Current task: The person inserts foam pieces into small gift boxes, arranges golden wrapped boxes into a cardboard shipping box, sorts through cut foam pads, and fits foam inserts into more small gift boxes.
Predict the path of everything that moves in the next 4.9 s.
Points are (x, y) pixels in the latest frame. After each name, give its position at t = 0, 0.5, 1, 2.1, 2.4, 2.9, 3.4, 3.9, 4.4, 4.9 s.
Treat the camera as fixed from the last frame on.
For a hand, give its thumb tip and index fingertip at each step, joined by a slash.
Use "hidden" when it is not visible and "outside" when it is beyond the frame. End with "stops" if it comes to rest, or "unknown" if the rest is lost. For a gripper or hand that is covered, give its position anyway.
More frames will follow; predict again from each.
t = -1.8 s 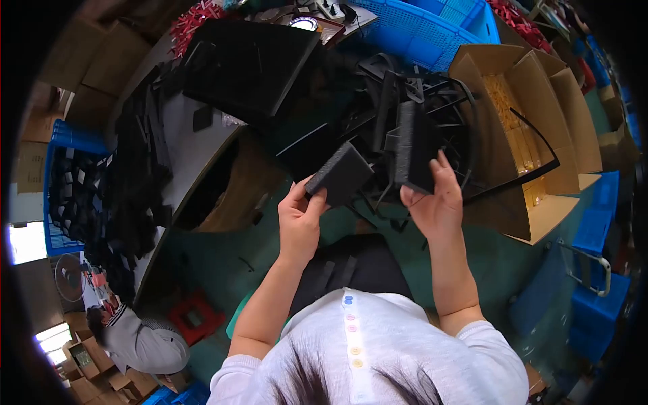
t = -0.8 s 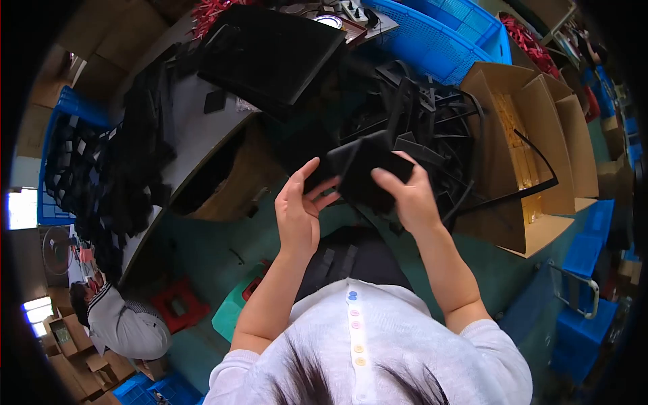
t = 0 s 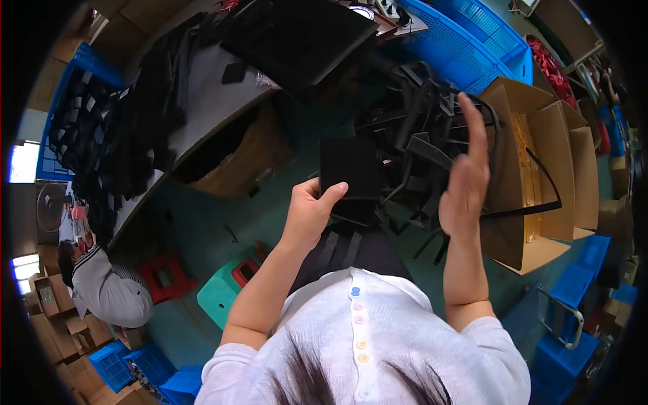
stack of black foam pads: (348, 177) (293, 194) (206, 245) (139, 298) (125, 283) (116, 280) (115, 294) (115, 300) (124, 290) (173, 298)
black foam pad: (348, 169) (294, 189) (210, 239) (141, 297) (129, 284) hidden hidden hidden hidden hidden
left hand: (346, 186)/(350, 184) (293, 205)/(296, 193) (205, 251)/(216, 236) (142, 299)/(141, 298) (127, 290)/(129, 285) (119, 286)/(125, 284) (113, 291)/(108, 296) (117, 302)/(118, 300) (124, 290)/(127, 289) (171, 300)/(173, 302)
right hand: (401, 165)/(418, 116) (360, 168)/(357, 124) (214, 228)/(195, 216) (126, 255)/(131, 247) (119, 271)/(117, 268) (114, 273)/(112, 275) (115, 280)/(119, 281) (107, 282)/(108, 281) (117, 289)/(112, 286) (188, 225)/(185, 222)

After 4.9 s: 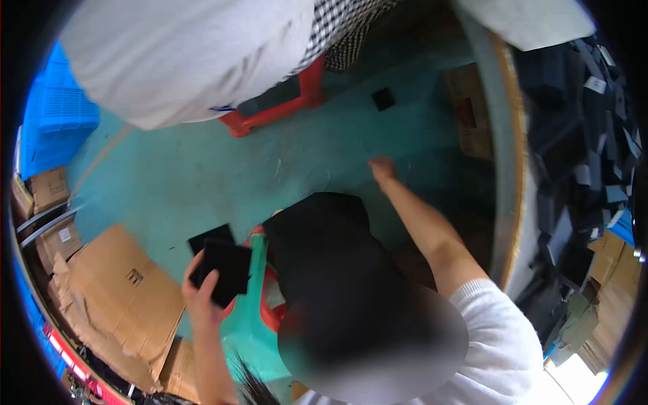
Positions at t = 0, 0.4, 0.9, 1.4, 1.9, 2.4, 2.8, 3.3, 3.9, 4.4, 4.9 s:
stack of black foam pads: (221, 265) (205, 225) (252, 374) outside outside hidden hidden hidden hidden hidden hidden
small black foam square: (383, 98) (382, 99) (288, 319) outside outside hidden hidden hidden hidden hidden hidden
blue plastic crate of gift boxes: (628, 138) (628, 138) (628, 138) (628, 138) (628, 138) (628, 138) (628, 138) (628, 138) (619, 115) (583, 67) (589, 55)
black foam insert: hidden hidden hidden hidden hidden hidden hidden (627, 257) (613, 251) (627, 225) (575, 267)
left hand: (218, 274)/(205, 250) (207, 230)/(191, 213) (251, 402)/(254, 349) outside outside unknown
right hand: (368, 164)/(373, 156) (383, 105)/(397, 100) (296, 329)/(295, 306) outside outside outside unknown

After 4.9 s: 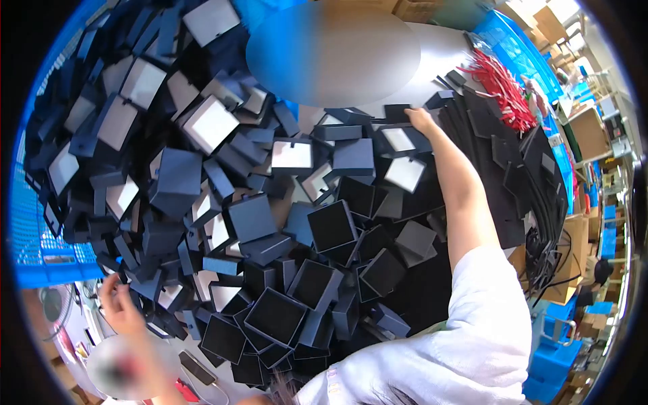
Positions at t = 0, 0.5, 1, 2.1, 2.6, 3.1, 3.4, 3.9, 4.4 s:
navy gift box tray: hidden (307, 226) (307, 226) (358, 288) (366, 295) hidden hidden hidden hidden
navy gift box tray: (292, 155) (292, 155) (292, 155) (292, 155) (292, 155) (292, 155) (273, 207) (359, 251) (377, 252)
black foam insert: (398, 112) (347, 220) hidden hidden hidden hidden hidden hidden hidden
black foam insert: hidden hidden hidden hidden hidden (408, 212) (413, 210) (452, 264) (431, 281)
left hand: (122, 288)/(115, 276) (348, 174)/(347, 160) (319, 190)/(321, 178) (349, 359)/(347, 337) (395, 351)/(392, 336) (356, 291)/(336, 279) (287, 225)/(272, 221) (416, 268)/(400, 245) (426, 277)/(407, 266)
right hand: (407, 108)/(413, 115) (358, 216)/(365, 209) (435, 106)/(433, 100) (402, 352)/(408, 333) (417, 334)/(412, 314) (414, 213)/(406, 188) (429, 224)/(417, 191) (450, 282)/(451, 255) (442, 265)/(443, 240)

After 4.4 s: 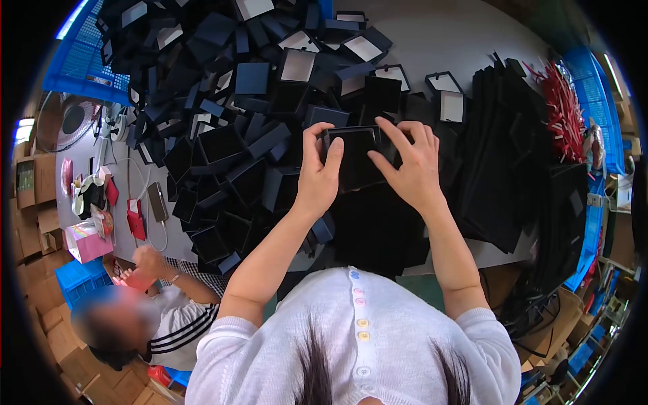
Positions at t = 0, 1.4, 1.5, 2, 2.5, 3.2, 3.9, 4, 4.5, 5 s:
navy gift box tray: (352, 157) (339, 192) (315, 186) hidden hidden hidden hidden hidden hidden hidden
navy gift box tray: (452, 106) (452, 106) (452, 106) (455, 107) (380, 138) (365, 170) hidden hidden hidden hidden
navy gift box tray: (354, 78) (354, 78) (354, 78) (354, 78) (354, 78) (354, 78) (350, 75) (357, 87) (373, 116) (341, 108)
black foam insert: (356, 159) (354, 154) (338, 150) hidden hidden hidden hidden hidden hidden hidden
black foam insert: hidden hidden hidden (398, 257) (403, 146) (372, 170) hidden hidden hidden hidden
black foam insert: (383, 95) (383, 95) (383, 95) (383, 95) (383, 95) (383, 95) (382, 87) (403, 90) (374, 114) (341, 108)
left hand: (344, 140)/(337, 129) (330, 154)/(322, 118) (317, 146)/(313, 113) (454, 94)/(445, 85) (385, 129)/(382, 97) (370, 168)/(363, 136) (362, 70)/(361, 59) (359, 71)/(362, 62) (361, 98)/(357, 78) (355, 121)/(328, 83)
right hand: (379, 155)/(385, 120) (388, 194)/(381, 164) (415, 188)/(402, 183) (392, 274)/(381, 237) (391, 167)/(409, 119) (379, 172)/(377, 137) (383, 96)/(396, 76) (405, 94)/(424, 78) (397, 103)/(400, 79) (362, 126)/(373, 103)

